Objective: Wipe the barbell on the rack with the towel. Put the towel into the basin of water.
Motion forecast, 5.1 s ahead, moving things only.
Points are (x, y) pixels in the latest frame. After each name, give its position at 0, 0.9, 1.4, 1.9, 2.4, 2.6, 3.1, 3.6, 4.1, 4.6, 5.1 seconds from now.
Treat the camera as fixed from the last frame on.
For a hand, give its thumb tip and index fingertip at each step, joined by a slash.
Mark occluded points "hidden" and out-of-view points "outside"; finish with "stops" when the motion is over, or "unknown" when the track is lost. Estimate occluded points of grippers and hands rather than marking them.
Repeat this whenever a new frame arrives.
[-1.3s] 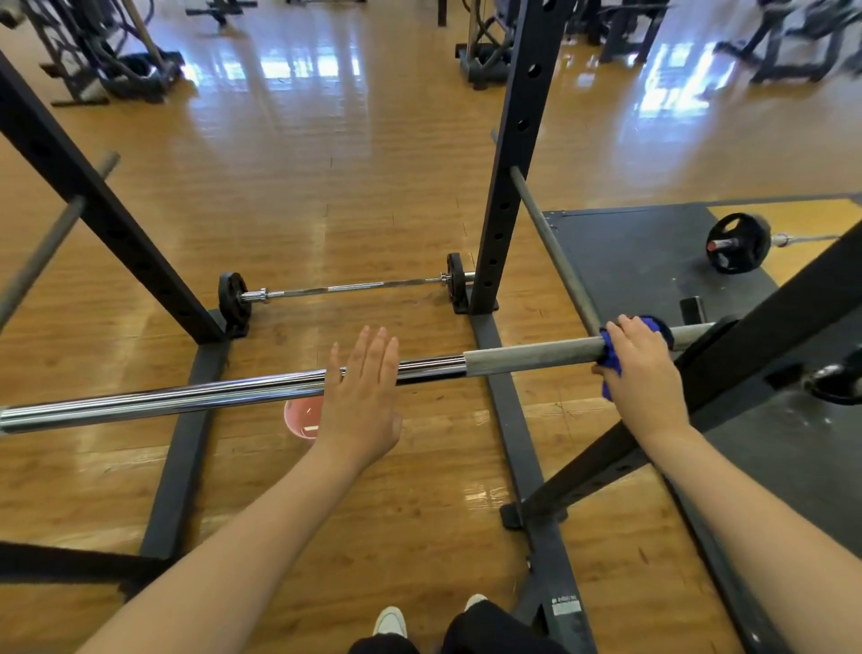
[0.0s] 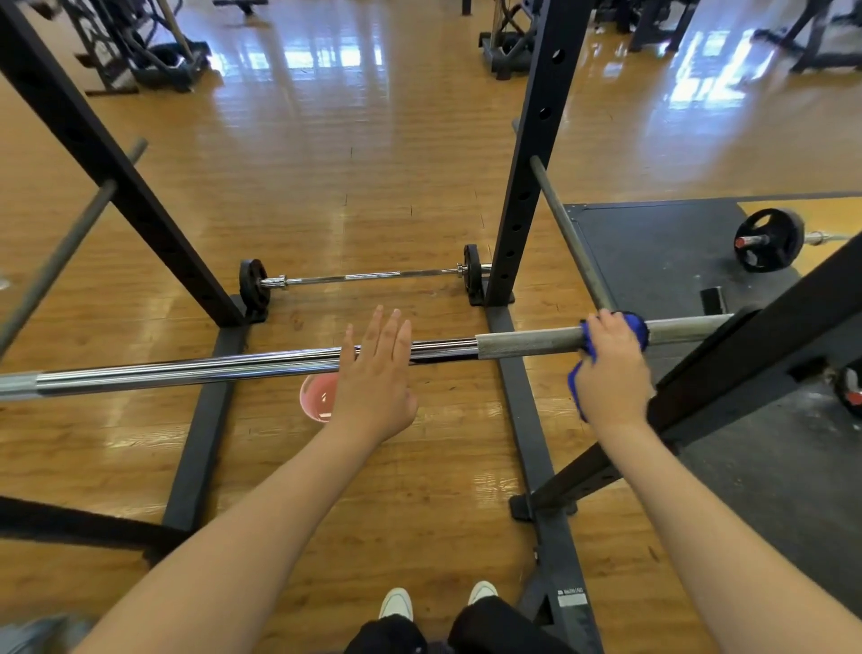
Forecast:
blue and black towel: (606, 348) (361, 441) (296, 461) (317, 437) (349, 434) (352, 427) (348, 440) (369, 427) (375, 422) (367, 430) (354, 429)
left hand: (410, 378)/(405, 311) (309, 476)/(299, 413) (259, 467)/(251, 421) (300, 428)/(296, 410) (327, 426)/(328, 424) (328, 418)/(331, 417) (349, 413)/(347, 414) (370, 431)/(367, 420) (355, 420)/(353, 424) (359, 420)/(358, 413) (344, 415)/(347, 408)
right hand: (592, 357)/(595, 314) (349, 448)/(323, 413) (282, 450)/(267, 430) (304, 424)/(293, 420) (348, 430)/(339, 421) (359, 421)/(353, 421) (343, 428)/(343, 415) (369, 397)/(364, 403) (390, 394)/(383, 397) (364, 412)/(357, 407) (362, 411)/(352, 408)

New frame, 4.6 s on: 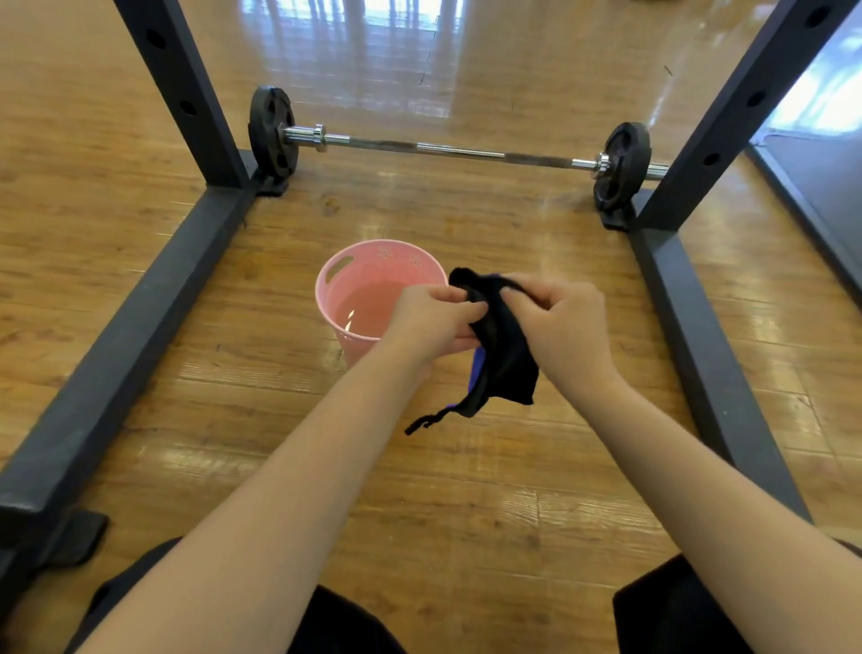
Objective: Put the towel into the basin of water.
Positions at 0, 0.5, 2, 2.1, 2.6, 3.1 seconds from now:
blue and black towel: (498, 345) (470, 331) (392, 283) (394, 270) (387, 329) (386, 338)
left hand: (482, 312)/(471, 300) (451, 282)/(463, 261) (373, 234)/(371, 228) (383, 258)/(363, 226) (357, 339)/(356, 291) (356, 334)/(353, 306)
right hand: (507, 285)/(489, 269) (501, 285)/(478, 263) (398, 269)/(399, 269) (400, 254)/(395, 250) (398, 322)/(400, 301) (401, 320)/(408, 302)

